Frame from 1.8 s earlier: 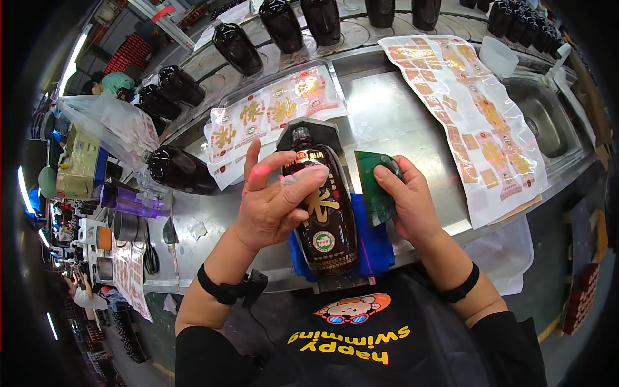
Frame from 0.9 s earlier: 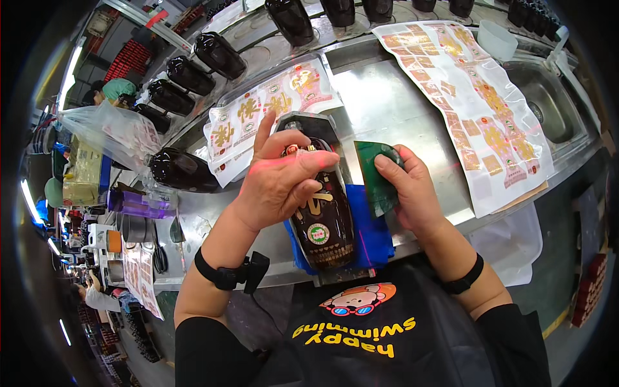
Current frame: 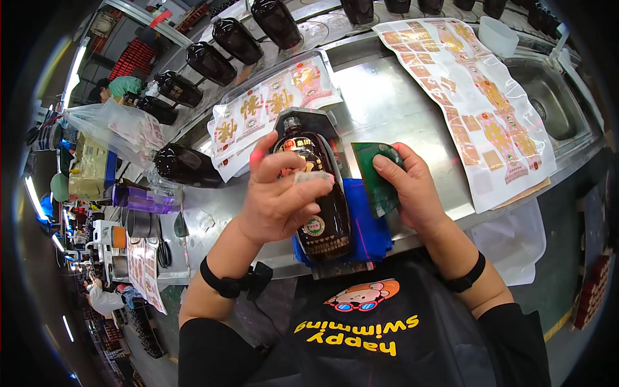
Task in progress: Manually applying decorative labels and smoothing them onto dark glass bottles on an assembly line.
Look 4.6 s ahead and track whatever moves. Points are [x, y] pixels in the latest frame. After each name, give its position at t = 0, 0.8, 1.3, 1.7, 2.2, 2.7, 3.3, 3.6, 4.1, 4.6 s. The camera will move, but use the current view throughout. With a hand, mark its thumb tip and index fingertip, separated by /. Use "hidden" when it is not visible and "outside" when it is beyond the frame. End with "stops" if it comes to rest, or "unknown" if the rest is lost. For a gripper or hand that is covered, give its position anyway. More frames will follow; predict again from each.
dark glass bottle with gold lettering: [314, 193] [312, 196] [310, 192] [312, 192] [327, 187] [322, 188] [318, 189] stops
green squeegee: [375, 175] [312, 145] [343, 149] [349, 150] [281, 141] [343, 195] [366, 184] [365, 185] [363, 165] [375, 195]
left hand: [325, 209]/[326, 188] [278, 204]/[269, 164] [297, 198]/[299, 154] [307, 180]/[315, 140] [342, 248]/[292, 201] [340, 251]/[290, 197] [311, 166]/[294, 135] [307, 169]/[292, 135] [308, 194]/[280, 145] [339, 260]/[283, 196]
right hand: [378, 158]/[373, 155] [303, 147]/[304, 134] [337, 133]/[336, 133] [341, 132]/[342, 134] [292, 154]/[292, 134] [335, 197]/[335, 180] [359, 171]/[360, 170] [360, 173]/[360, 172] [354, 170]/[359, 153] [375, 199]/[365, 170]

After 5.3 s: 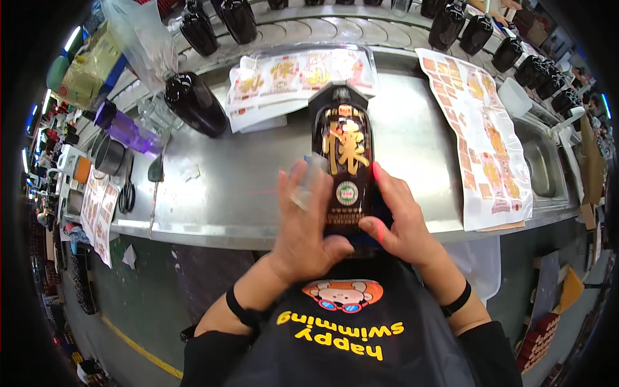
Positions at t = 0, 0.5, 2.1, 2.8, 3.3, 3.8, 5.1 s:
green squeegee: hidden hidden [400, 171] [355, 233] [388, 221] [359, 172] [382, 173]
left hand: [355, 238]/[325, 169] [359, 261]/[354, 187] [333, 229]/[307, 145] [330, 225]/[310, 166] [348, 230]/[326, 175] [339, 215]/[326, 160] [354, 154]/[362, 126]
right hand: [359, 224]/[376, 163] [359, 228]/[376, 166] [388, 183]/[390, 143] [375, 246]/[359, 235] [375, 228]/[382, 212] [373, 166]/[373, 167] [385, 160]/[382, 160]

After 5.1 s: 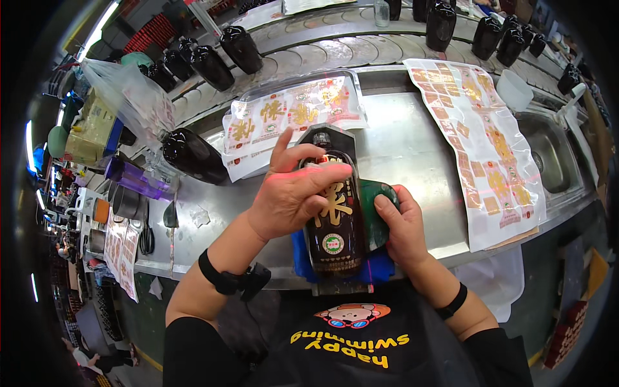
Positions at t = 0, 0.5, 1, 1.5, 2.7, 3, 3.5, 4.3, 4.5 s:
green squeegee: [376, 208] [339, 155] [340, 117] [329, 149] [354, 260] [340, 232] hidden hidden hidden
left hand: [336, 204]/[345, 169] [297, 191]/[290, 154] [350, 276]/[300, 210] [348, 267]/[301, 210] [348, 262]/[300, 206] [346, 258]/[299, 210] [345, 259]/[305, 211] [340, 264]/[300, 217] [341, 263]/[300, 216]
right hand: [377, 196]/[375, 195] [335, 146]/[334, 124] [327, 127]/[331, 107] [319, 144]/[314, 126] [373, 274]/[364, 266] [361, 242]/[351, 235] [440, 144]/[414, 136] [446, 108]/[426, 103] [428, 109]/[423, 105]

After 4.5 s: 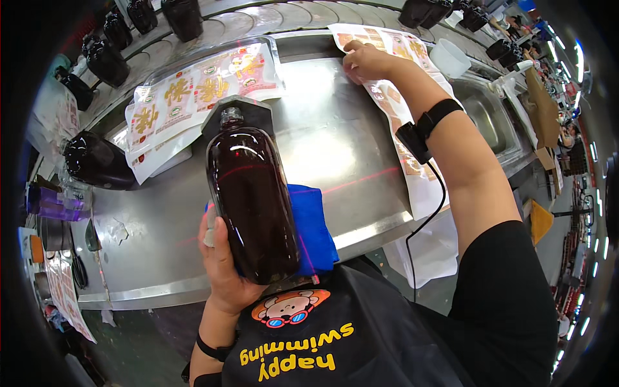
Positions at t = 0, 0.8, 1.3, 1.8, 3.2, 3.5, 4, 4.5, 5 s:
green squeegee: hidden hidden hidden hidden hidden hidden [295, 166] [295, 166] [276, 155]
small square gold label: [352, 74] [369, 110] [266, 185] [258, 180] stops
left hand: [277, 257]/[218, 215] [289, 260]/[222, 206] [256, 190]/[206, 146] [238, 173]/[217, 139] [247, 187]/[217, 143] [245, 184]/[218, 142] [231, 170]/[222, 141] [233, 171]/[223, 140] [241, 180]/[220, 142]
right hand: [353, 75]/[348, 70] [380, 99]/[383, 94] [259, 168]/[262, 157] [271, 176]/[284, 160] [259, 185]/[284, 161] stops

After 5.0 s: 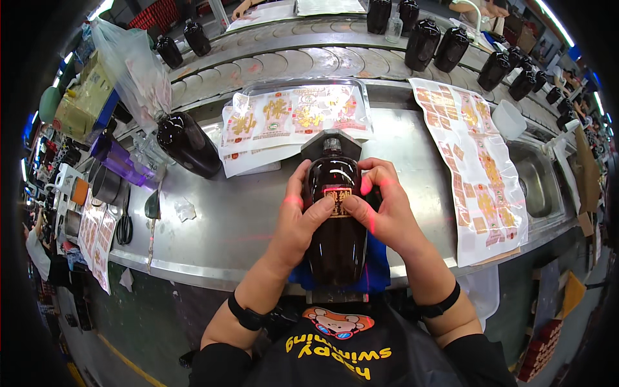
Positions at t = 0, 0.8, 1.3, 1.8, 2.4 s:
green squeegee: [362, 185] [341, 164] [338, 145] [389, 166] [323, 279]
left hand: [330, 198]/[312, 163] [335, 199]/[314, 160] [301, 195]/[303, 166] [328, 208]/[312, 167] [293, 195]/[296, 169]
right hand: [342, 202]/[365, 191] [344, 174]/[343, 152] [347, 158]/[349, 142] [385, 165]/[387, 159] [336, 266]/[337, 256]

